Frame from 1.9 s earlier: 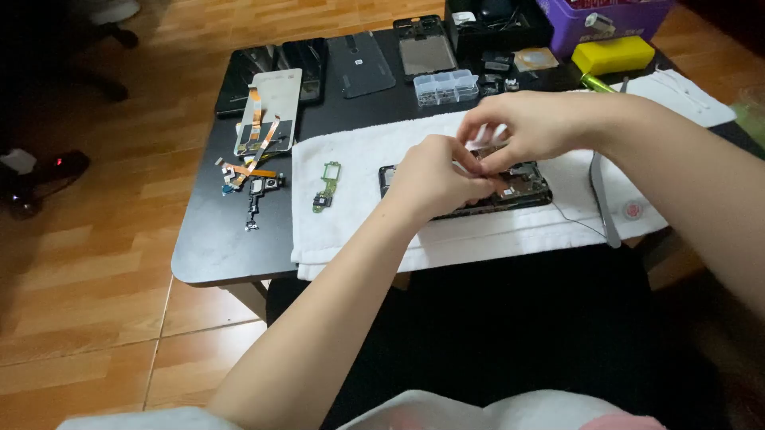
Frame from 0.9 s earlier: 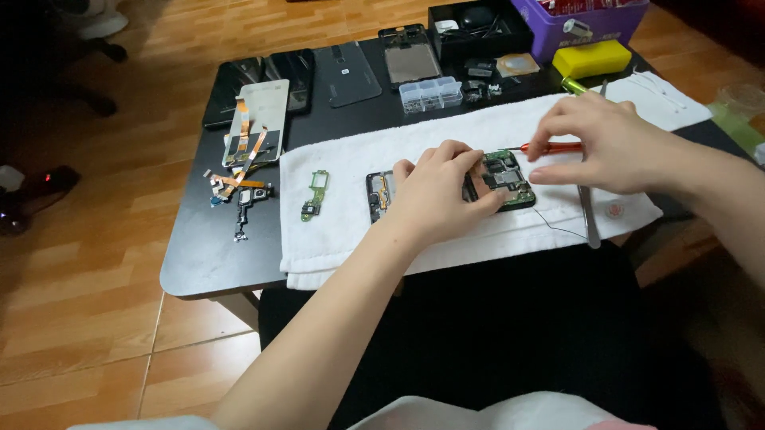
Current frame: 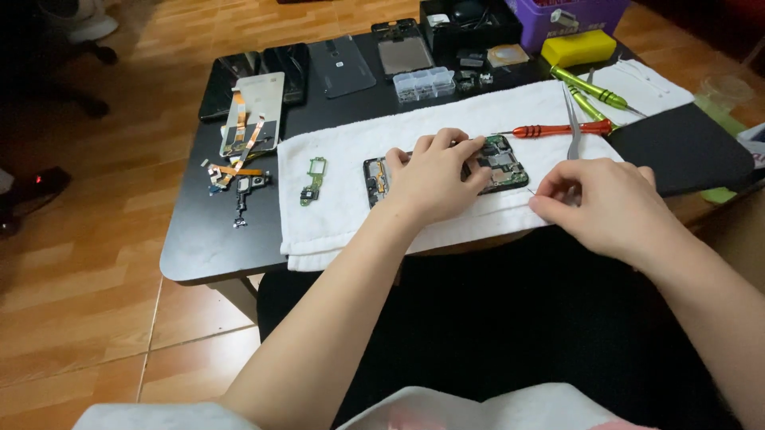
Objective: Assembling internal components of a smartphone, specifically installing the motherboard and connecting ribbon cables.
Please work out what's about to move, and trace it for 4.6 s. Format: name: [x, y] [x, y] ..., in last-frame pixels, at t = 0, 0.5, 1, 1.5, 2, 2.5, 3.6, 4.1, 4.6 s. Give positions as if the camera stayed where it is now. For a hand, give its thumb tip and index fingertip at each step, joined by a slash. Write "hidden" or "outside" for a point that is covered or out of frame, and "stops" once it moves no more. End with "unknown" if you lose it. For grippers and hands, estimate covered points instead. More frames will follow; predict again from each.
green motherboard with copper shielding: [500, 162] [493, 165] [491, 164] [490, 162] [488, 160] [485, 160] [485, 161] [466, 167] [466, 167]
thin black antenna cable: [532, 192] [532, 186] [531, 185] hidden hidden hidden hidden [539, 168] [499, 164]
left hand: [484, 165]/[485, 144] [488, 169]/[483, 146] [485, 166]/[482, 144] [485, 167]/[482, 144] [484, 167]/[482, 143] [484, 167]/[482, 142] [487, 165]/[485, 149] [529, 144]/[534, 134] [469, 134]/[478, 137]
right hand: [531, 200]/[540, 209] [544, 177]/[549, 194] [543, 187]/[560, 202] [531, 173]/[544, 187] [520, 177]/[534, 191] [524, 176]/[536, 196] [517, 167]/[526, 173] [517, 76]/[523, 88] [484, 84]/[478, 59]

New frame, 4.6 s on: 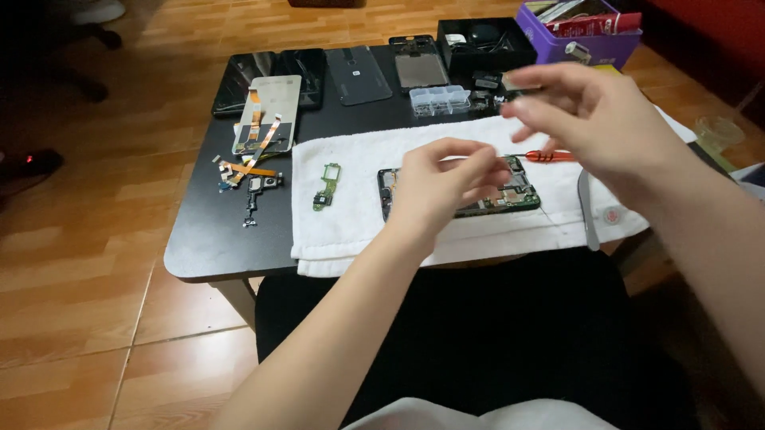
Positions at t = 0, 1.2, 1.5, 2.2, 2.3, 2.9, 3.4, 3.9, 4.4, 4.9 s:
thin black antenna cable: [526, 185] [445, 194] [465, 214] [468, 216] [462, 218] [426, 231] [394, 242] [398, 256] hidden hidden
left hand: [492, 153]/[498, 156] [416, 189]/[421, 193] [404, 212]/[412, 226] [407, 185]/[401, 191] [496, 192]/[491, 189] [504, 197]/[505, 210] [507, 201]/[512, 211] [510, 206]/[515, 212] [520, 205]/[523, 213] [519, 204]/[523, 214]
right hand: [512, 107]/[505, 82] [536, 203]/[535, 215] [535, 205]/[536, 187] [533, 198]/[541, 177] [529, 191]/[541, 174] [555, 194]/[544, 192] [556, 205]/[546, 201] [554, 204]/[538, 199] stops

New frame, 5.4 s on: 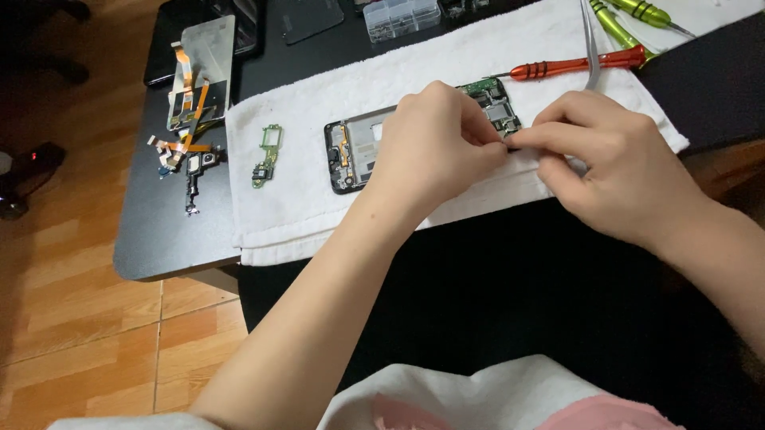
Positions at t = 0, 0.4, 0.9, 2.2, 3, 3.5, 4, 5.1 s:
green motherboard with copper shielding: [493, 107] [493, 107] [493, 107] [442, 87] [415, 105] [426, 99] [429, 72] [433, 53]
thin black antenna cable: hidden hidden [446, 195] [494, 188] [537, 225] [547, 183] [510, 184] [497, 174]
left hand: [497, 149]/[497, 157] [496, 166]/[490, 150] [497, 109]/[460, 39] [461, 76]/[435, 71] [427, 72]/[401, 41] [431, 67]/[414, 35] [433, 52]/[416, 13] [442, 46]/[428, 10]
right hand: [552, 151]/[513, 142] [532, 153]/[520, 154] [529, 159]/[517, 158] [504, 143]/[508, 147] [489, 64]/[486, 83] [488, 67]/[487, 85] [501, 37]/[506, 37] [497, 17]/[495, 31]

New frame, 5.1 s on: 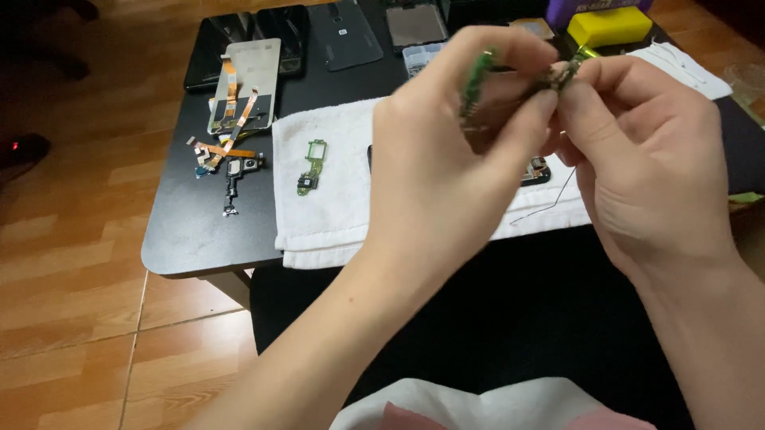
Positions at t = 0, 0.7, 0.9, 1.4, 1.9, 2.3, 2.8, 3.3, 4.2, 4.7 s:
green motherboard with copper shielding: [514, 102] [481, 133] [482, 138] [482, 129] [506, 148] [503, 156] [505, 157] [510, 158] [502, 156] [502, 156]
thin black antenna cable: [553, 203] [565, 204] [572, 205] [512, 239] [524, 204] [519, 211] [519, 214] [519, 214] [510, 216] [500, 202]
left hand: [549, 99]/[548, 73] [505, 115]/[484, 79] [507, 117]/[487, 79] [401, 88]/[386, 72] [459, 156]/[479, 137] [477, 174]/[485, 155] [477, 153]/[490, 160] [507, 188]/[500, 156] [513, 257]/[480, 238] [484, 226]/[468, 233]
right hand: [563, 81]/[560, 91] [522, 118]/[517, 127] [522, 121]/[516, 130] [529, 134]/[521, 144] [547, 155]/[544, 174] [538, 168]/[563, 195] [556, 187]/[541, 184] [562, 165]/[525, 158] [528, 180]/[525, 179] [528, 176]/[526, 176]

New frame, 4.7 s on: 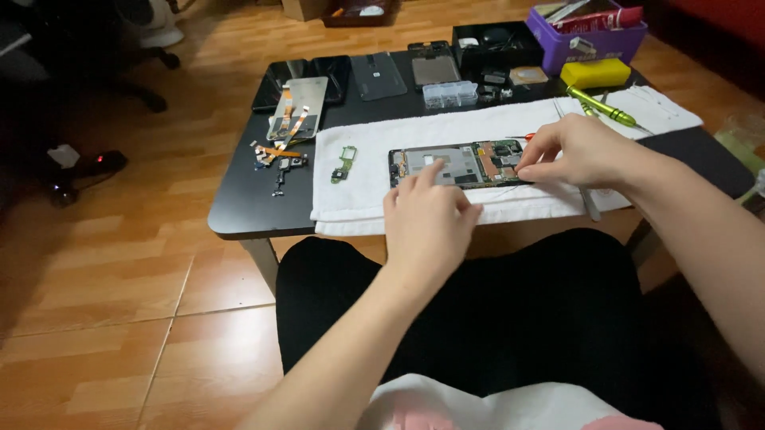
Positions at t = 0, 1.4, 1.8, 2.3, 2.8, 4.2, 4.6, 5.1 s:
thin black antenna cable: [496, 195] [463, 187] [461, 187] [458, 187] [453, 187] [451, 191] [451, 191] [411, 192]
left hand: [480, 208]/[469, 216] [419, 168]/[412, 183] [414, 186]/[410, 179] [412, 185]/[407, 176] [415, 185]/[407, 178] [406, 186]/[400, 193] [403, 188]/[399, 193] [410, 190]/[399, 182]
right hand: [520, 175]/[519, 177] [515, 178]/[525, 179] [517, 180]/[523, 171] [503, 183]/[522, 172] [490, 185]/[524, 176] [489, 184]/[522, 176] [485, 182]/[508, 162] [423, 187]/[420, 190]

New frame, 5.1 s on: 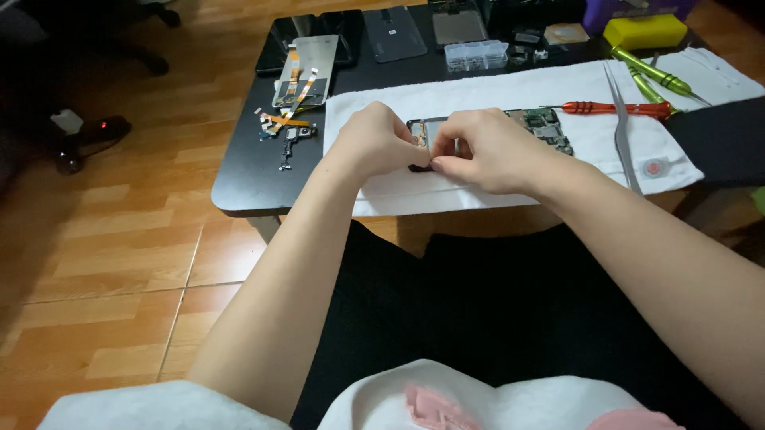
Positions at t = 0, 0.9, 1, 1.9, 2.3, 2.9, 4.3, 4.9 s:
thin black antenna cable: [427, 166] [428, 169] [429, 170] [431, 169] [431, 171] [432, 170] [417, 142] [423, 126]
left hand: [426, 164]/[414, 155] [409, 185]/[427, 167] [408, 185]/[427, 166] [394, 165]/[428, 164] [390, 180]/[420, 172] [409, 183]/[424, 169] [330, 131]/[329, 106] [297, 154]/[283, 153]
right hand: [442, 161]/[438, 164] [433, 167]/[434, 157] [438, 167]/[433, 148] [439, 170]/[430, 129] [439, 170]/[431, 132] [436, 165]/[437, 148] [406, 118]/[404, 120] [417, 102]/[413, 103]

